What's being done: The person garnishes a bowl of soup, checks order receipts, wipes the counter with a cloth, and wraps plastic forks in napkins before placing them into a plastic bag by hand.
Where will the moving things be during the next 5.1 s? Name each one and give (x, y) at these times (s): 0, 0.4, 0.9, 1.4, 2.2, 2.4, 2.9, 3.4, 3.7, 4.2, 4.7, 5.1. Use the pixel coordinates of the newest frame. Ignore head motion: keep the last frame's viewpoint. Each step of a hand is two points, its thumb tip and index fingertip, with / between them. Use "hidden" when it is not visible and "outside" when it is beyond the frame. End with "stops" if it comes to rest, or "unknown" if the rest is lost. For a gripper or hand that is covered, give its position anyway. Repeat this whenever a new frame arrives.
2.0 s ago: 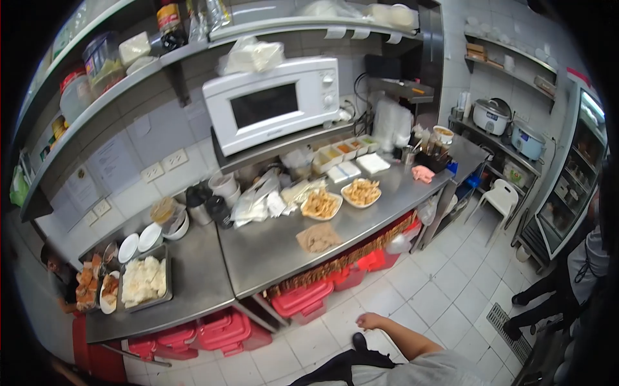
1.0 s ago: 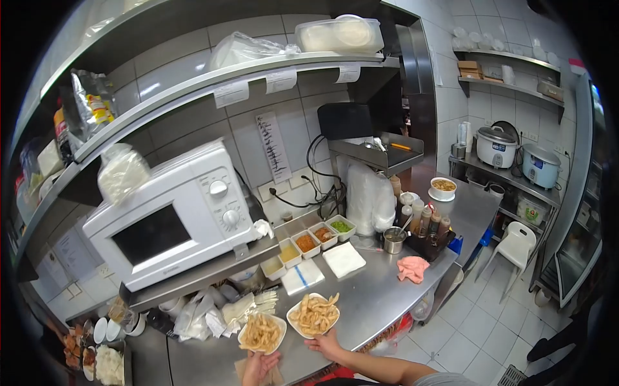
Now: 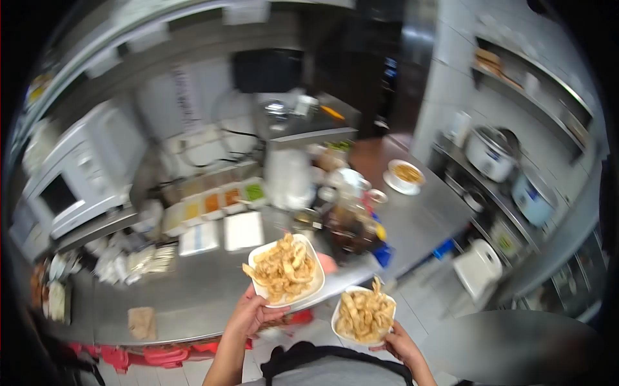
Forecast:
white square dish of fried food: (284, 270) (432, 238) (425, 223) (418, 214) stops
white square dish of fried food: (365, 315) (442, 296) (470, 247) (444, 208) (439, 203) stops
wooden clothespin: hidden hidden hidden hidden hidden hidden hidden hidden hidden (179, 351) (250, 364) (335, 293)
left hand: (268, 303)/(269, 277) (418, 254)/(419, 242) (423, 232)/(413, 224) (419, 226)/(408, 220) (375, 311)/(375, 313) (349, 330)/(350, 338) (322, 355)/(313, 355) (210, 364)/(210, 359) (184, 353)/(188, 345) (176, 363)/(178, 359) (238, 368)/(241, 364) (399, 245)/(369, 223)
right hand: (382, 336)/(380, 321) (445, 316)/(447, 305) (475, 256)/(472, 252) (451, 218)/(446, 217) (429, 273)/(422, 271) (412, 281)/(400, 282) (338, 311)/(316, 314) (208, 311)/(197, 293) (209, 310)/(196, 294) (208, 312)/(195, 294) (230, 343)/(221, 328) (395, 260)/(388, 261)

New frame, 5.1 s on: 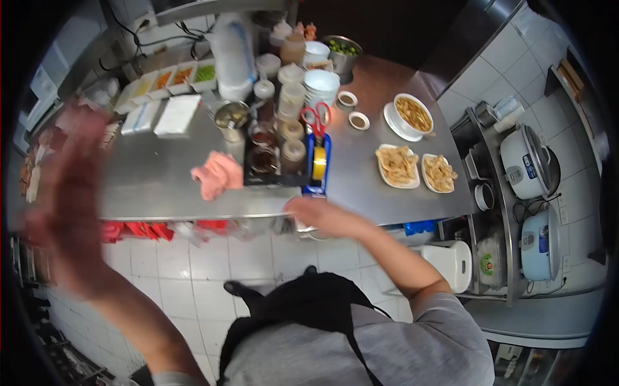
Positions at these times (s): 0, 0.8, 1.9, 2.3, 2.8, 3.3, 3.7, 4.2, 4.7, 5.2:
wooden clothespin: (230, 217) (418, 145) (413, 147) (413, 147) (413, 147) (413, 147) (413, 147) (413, 147) hidden hidden
pink cloth: (218, 174) (218, 174) (218, 174) (158, 161) (189, 191) (346, 191) (340, 131) (340, 133) (280, 260) (109, 212)
left hand: (78, 214)/(111, 145) (527, 259)/(501, 130) unknown
right hand: (290, 217)/(285, 213) (420, 142)/(421, 139) (210, 218)/(202, 208) (146, 155)/(143, 143) (177, 210)/(173, 197) (349, 180)/(352, 171) (334, 133)/(340, 126) (328, 142)/(330, 129) (286, 249)/(283, 244) (131, 215)/(131, 205)

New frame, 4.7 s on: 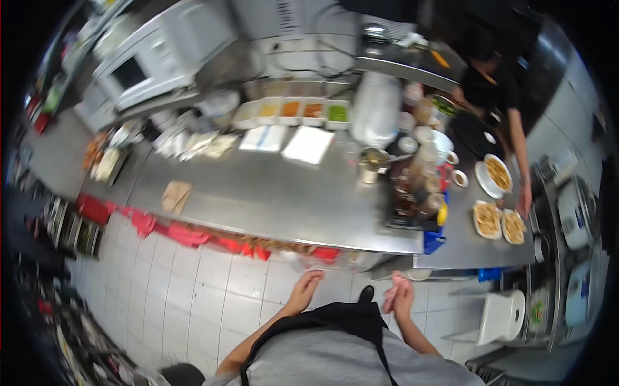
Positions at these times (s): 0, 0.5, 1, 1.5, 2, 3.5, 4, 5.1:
pink cloth: (394, 291) (243, 221) (246, 203) (286, 194) (287, 194) (297, 193) (277, 190) (340, 195)
tan cloth: (176, 196) (176, 196) (176, 196) (213, 198) (245, 192) (219, 168) (219, 168) (236, 182)
white paper order receipt: hidden outside outside outside outside (183, 141) stops
left hand: (317, 279)/(322, 276) (253, 218)/(252, 213) (174, 180)/(163, 168) (213, 189)/(212, 178) (248, 169)/(247, 153) (183, 144)/(171, 140) (258, 181)/(268, 166) (211, 137)/(211, 139)
right hand: (403, 282)/(397, 277) (292, 232)/(287, 222) (238, 211)/(239, 190) (294, 188)/(302, 181) outside (293, 194)/(295, 180) (276, 169)/(271, 174) (253, 199)/(257, 189)

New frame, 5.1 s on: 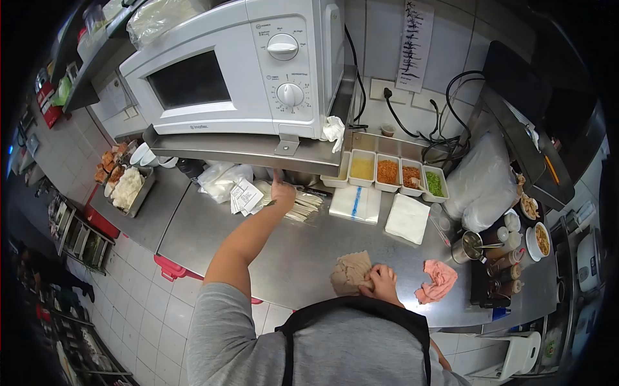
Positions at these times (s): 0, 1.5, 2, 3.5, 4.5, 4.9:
tan cloth: (352, 273) (444, 272) stops
cream plastic forks: hidden (423, 259) (408, 254) (437, 259) (438, 254) (411, 226)
white paper napkin: hidden (407, 218) (407, 218) (407, 218) (399, 227) (400, 229)
left hand: (289, 192)/(286, 193) (317, 209)/(315, 206) (389, 274)/(386, 266) (399, 234)/(404, 225) (395, 236)/(391, 234) (392, 248)/(395, 244)
right hand: (364, 288)/(369, 278) (414, 264)/(409, 267) (411, 248)/(399, 253) (433, 266)/(432, 269) (434, 260)/(432, 267) (414, 233)/(414, 227)

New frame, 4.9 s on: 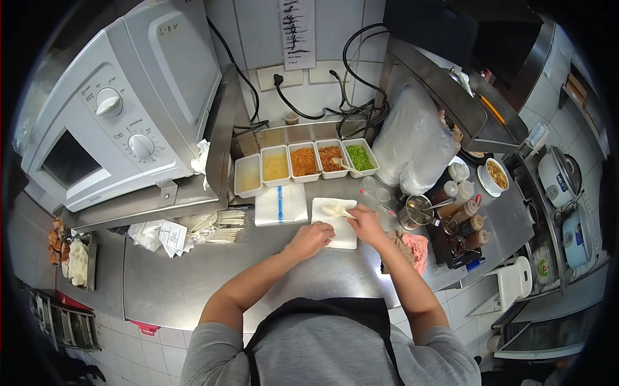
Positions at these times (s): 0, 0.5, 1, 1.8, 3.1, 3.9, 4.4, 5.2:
cream plastic forks: (343, 213) (347, 199) (347, 195) hidden (374, 287) hidden hidden hidden
white paper napkin: (334, 218) (335, 212) (329, 203) (327, 218) (344, 262) (402, 281) (385, 283) (347, 287)
left hand: (330, 242)/(332, 237) (334, 205)/(333, 201) (302, 205)/(310, 198) (319, 221)/(317, 216) (336, 237)/(337, 238) (347, 219)/(336, 203) (288, 224)/(286, 215) (274, 220)/(275, 207)
right hand: (349, 220)/(347, 213) (341, 221)/(338, 214) (341, 212)/(336, 200) (340, 209)/(341, 202) (361, 274)/(350, 272) (419, 299)/(412, 297) (400, 299)/(392, 298) (364, 303)/(353, 301)

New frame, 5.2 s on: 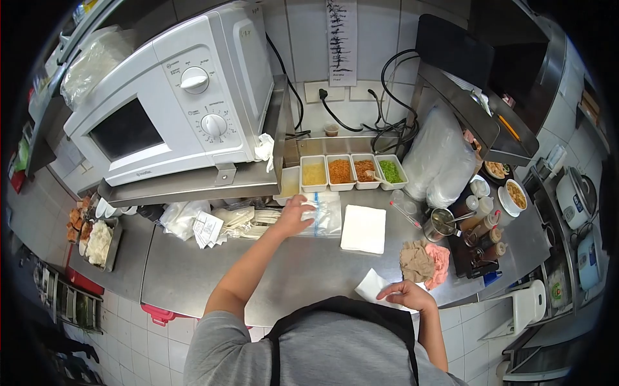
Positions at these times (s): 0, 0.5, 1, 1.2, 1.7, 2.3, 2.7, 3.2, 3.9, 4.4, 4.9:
cream plastic forks: hidden hidden (329, 272) (326, 263) (332, 277) hidden hidden hidden (472, 303) (448, 288) hidden
white paper napkin: (373, 288) (376, 284) (325, 250) (323, 251) (327, 261) (328, 269) (363, 292) (396, 283) (459, 279) (421, 268) (388, 290)
clear plastic bag: (318, 213) (319, 216) (316, 225) (315, 235) (328, 234) (330, 242) (347, 263) (351, 248) (322, 268) stops
left hand: (311, 220)/(312, 208) (317, 228)/(315, 215) (316, 238)/(307, 226) (319, 247)/(312, 235) (331, 223)/(334, 216) (320, 226)/(325, 216) (334, 231)/(331, 227) (319, 231)/(316, 229) (415, 269)/(414, 264) (345, 317)/(344, 301) (344, 302)/(341, 297)
right hand: (389, 300)/(380, 298) (391, 295)/(382, 293) (323, 244)/(324, 251) (319, 233)/(322, 241) (328, 249)/(326, 254) (333, 264)/(332, 268) (379, 301)/(378, 299) (401, 280)/(401, 285) (463, 279)/(462, 284) (428, 270)/(428, 274) (393, 293)/(394, 295)

